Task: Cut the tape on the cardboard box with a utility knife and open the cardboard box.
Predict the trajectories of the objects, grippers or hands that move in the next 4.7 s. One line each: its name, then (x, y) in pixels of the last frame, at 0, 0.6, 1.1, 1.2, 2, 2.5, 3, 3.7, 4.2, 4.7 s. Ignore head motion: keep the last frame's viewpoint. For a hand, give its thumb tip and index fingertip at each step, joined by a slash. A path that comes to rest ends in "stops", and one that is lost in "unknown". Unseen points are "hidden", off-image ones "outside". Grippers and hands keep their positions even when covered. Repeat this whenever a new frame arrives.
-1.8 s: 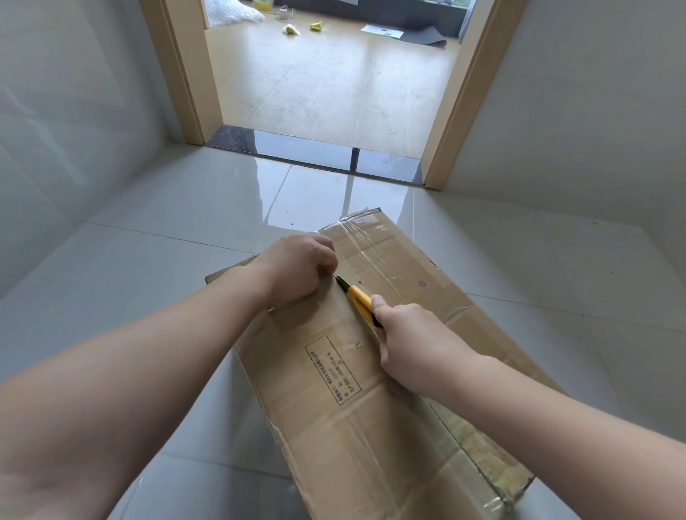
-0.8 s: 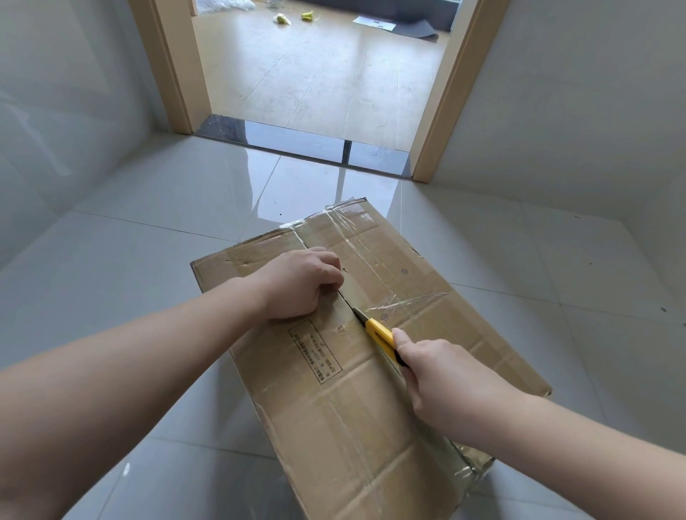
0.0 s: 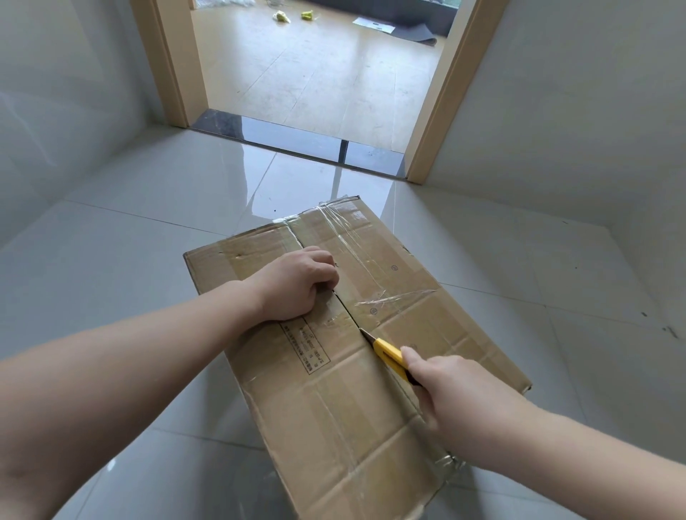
yellow utility knife: (394, 359) (399, 367) (430, 411) (433, 416) (475, 466) (512, 502) outside (544, 444) (500, 378) (519, 361)
cardboard box with clear tape: (356, 338) (351, 336) (340, 346) (336, 344) (336, 336) (330, 326) (323, 326) (322, 337) stops
left hand: (310, 278)/(324, 294) (323, 291)/(334, 305) (344, 324)/(359, 338) (351, 335)/(363, 347) (390, 381)/(401, 394) (403, 399)/(416, 413) (420, 423)/(433, 436) (555, 451)/(526, 449) (529, 373)/(494, 396) (539, 344)/(510, 376)
right hand: (413, 381)/(390, 323) (419, 386)/(399, 329) (457, 447)/(432, 374) (461, 454)/(436, 380) (515, 513)/(470, 427) outside/(505, 454) outside/(519, 484) (551, 461)/(589, 468) (540, 391)/(544, 392) (550, 384)/(528, 334)

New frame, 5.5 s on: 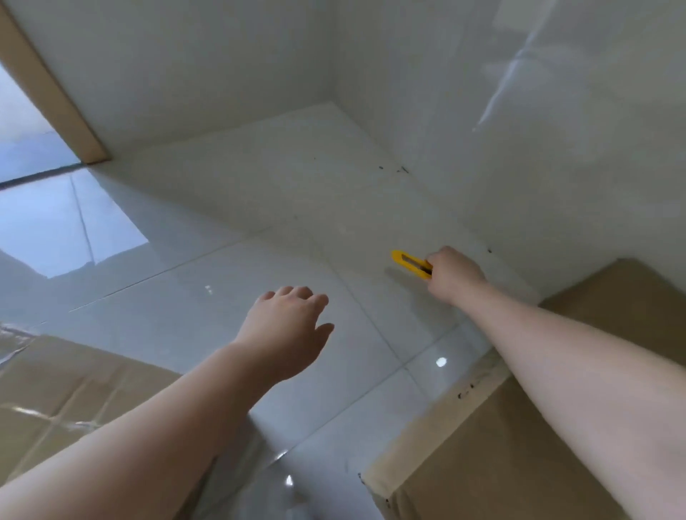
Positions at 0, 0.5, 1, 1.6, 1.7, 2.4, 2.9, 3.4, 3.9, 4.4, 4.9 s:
yellow utility knife: (418, 266) (422, 297) hidden hidden hidden hidden hidden hidden (316, 388) stops
cardboard box with clear tape: (70, 413) (70, 413) (70, 413) (77, 432) (78, 430) (29, 470) (62, 458) (47, 407) (58, 359) (27, 374) outside
left hand: (336, 315)/(330, 293) (339, 311)/(338, 291) (169, 314)/(180, 306) outside outside unknown
right hand: (431, 277)/(431, 273) (428, 302)/(430, 299) (230, 248)/(246, 232) outside outside outside outside outside (36, 324)/(24, 255) (11, 355)/(62, 298) outside

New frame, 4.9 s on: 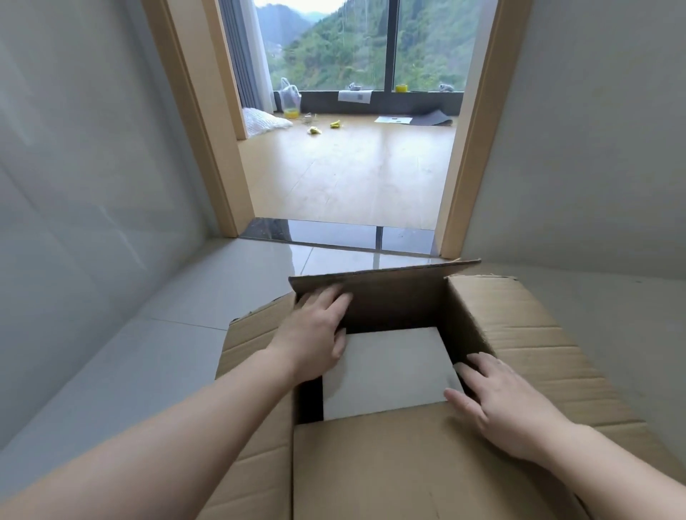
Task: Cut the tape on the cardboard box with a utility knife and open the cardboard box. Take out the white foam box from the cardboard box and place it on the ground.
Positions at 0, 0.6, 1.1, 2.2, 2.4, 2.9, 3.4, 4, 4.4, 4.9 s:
cardboard box with clear tape: (386, 397) (394, 400) (395, 400) (402, 434) (396, 420) (409, 493) (421, 505) stops
white foam box: (388, 381) (388, 381) (388, 381) (388, 381) (388, 381) (388, 381) (407, 477) (409, 487) (413, 466) (526, 268)
left hand: (344, 324)/(349, 283) (336, 309)/(326, 272) (337, 308)/(328, 267) outside outside outside (382, 454)/(336, 439) (393, 468)/(366, 476) (392, 451)/(376, 455) outside/(464, 131)
right hand: (460, 391)/(449, 361) (429, 384)/(437, 364) (425, 384)/(450, 410) outside outside outside (461, 467)/(484, 463) (448, 471)/(450, 480) (454, 459)/(458, 454) outside

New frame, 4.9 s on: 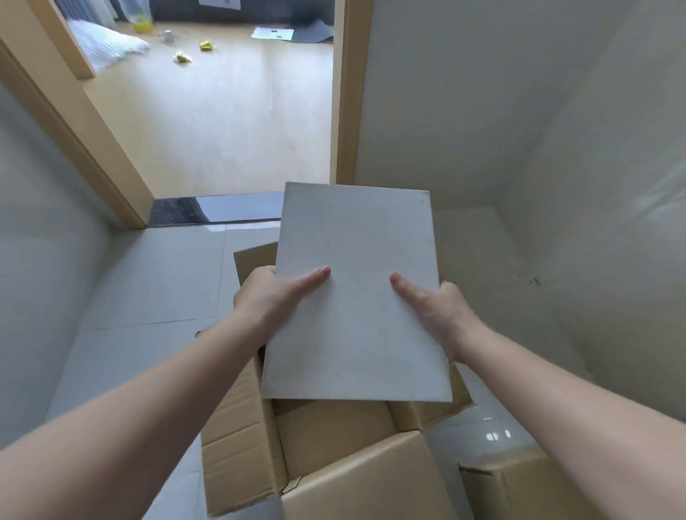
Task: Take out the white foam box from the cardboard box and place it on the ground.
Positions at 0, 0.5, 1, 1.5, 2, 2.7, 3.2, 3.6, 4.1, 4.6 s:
white foam box: (358, 289) outside outside outside outside (452, 179) (416, 221) (407, 226) stops

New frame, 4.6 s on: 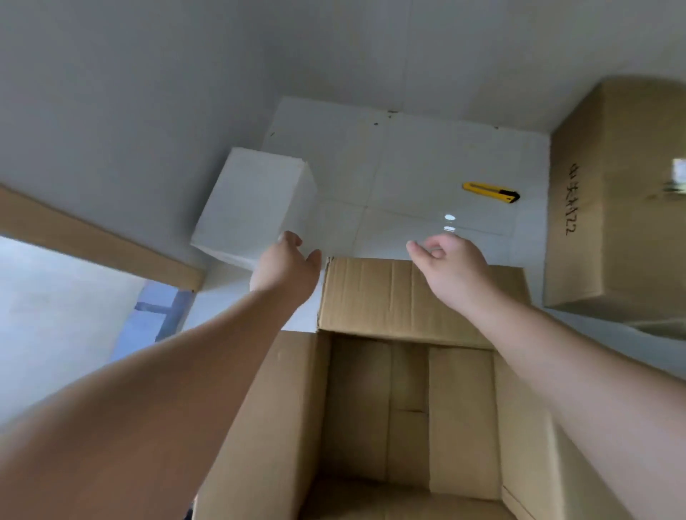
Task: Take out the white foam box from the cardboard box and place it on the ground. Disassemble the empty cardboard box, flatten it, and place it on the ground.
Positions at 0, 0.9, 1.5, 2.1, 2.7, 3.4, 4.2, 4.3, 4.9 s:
cardboard box with clear tape: (402, 418) (402, 418) (402, 418) (393, 412) outside outside outside outside hidden
left hand: (313, 245)/(294, 236) (403, 345)/(374, 344) (388, 496)/(349, 508) outside outside outside outside/(277, 502) (325, 461)/(313, 432) (641, 287)/(607, 280)
right hand: (408, 239)/(421, 240) (448, 275)/(448, 262) (405, 359)/(392, 331) (437, 351)/(416, 334) outside outside (401, 509)/(407, 474) (442, 441)/(464, 427) outside/(677, 252)

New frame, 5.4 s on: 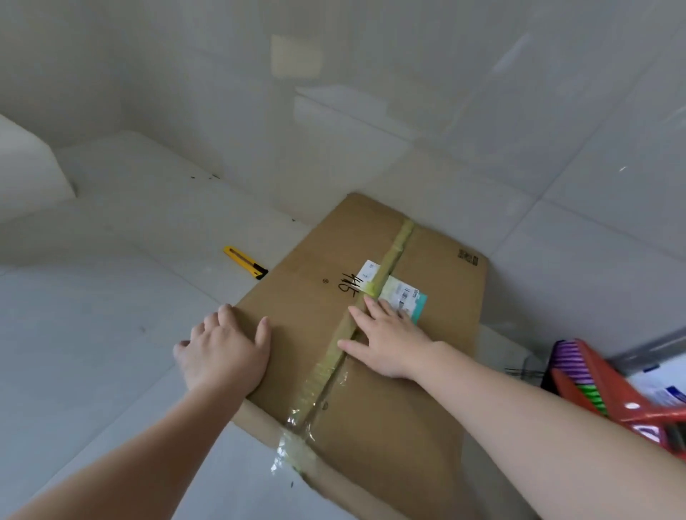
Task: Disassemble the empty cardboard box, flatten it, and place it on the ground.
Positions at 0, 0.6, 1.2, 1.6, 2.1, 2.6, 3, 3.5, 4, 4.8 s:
yellow utility knife: (245, 263) (245, 263) (245, 263) (245, 263) (245, 263) (245, 263) (245, 263) (240, 259) (240, 248) (265, 252)
cardboard box with yellow tape and shipping label: (359, 343) (349, 301) (296, 343) (86, 466) outside outside outside outside stops
left hand: (262, 316)/(229, 311) (247, 307)/(221, 297) (167, 322)/(137, 303) outside outside (60, 303)/(49, 280) (180, 262)/(148, 253) (164, 260)/(155, 269) (167, 256)/(153, 265) (132, 332)/(103, 311)
right hand: (340, 339)/(351, 300) (385, 232)/(413, 224) (356, 257)/(396, 244) (219, 322)/(288, 286) (118, 339)/(189, 329) (199, 274)/(224, 281) (263, 248)/(273, 246) (246, 271)/(253, 267) (245, 267)/(240, 260) (272, 265)/(263, 267)

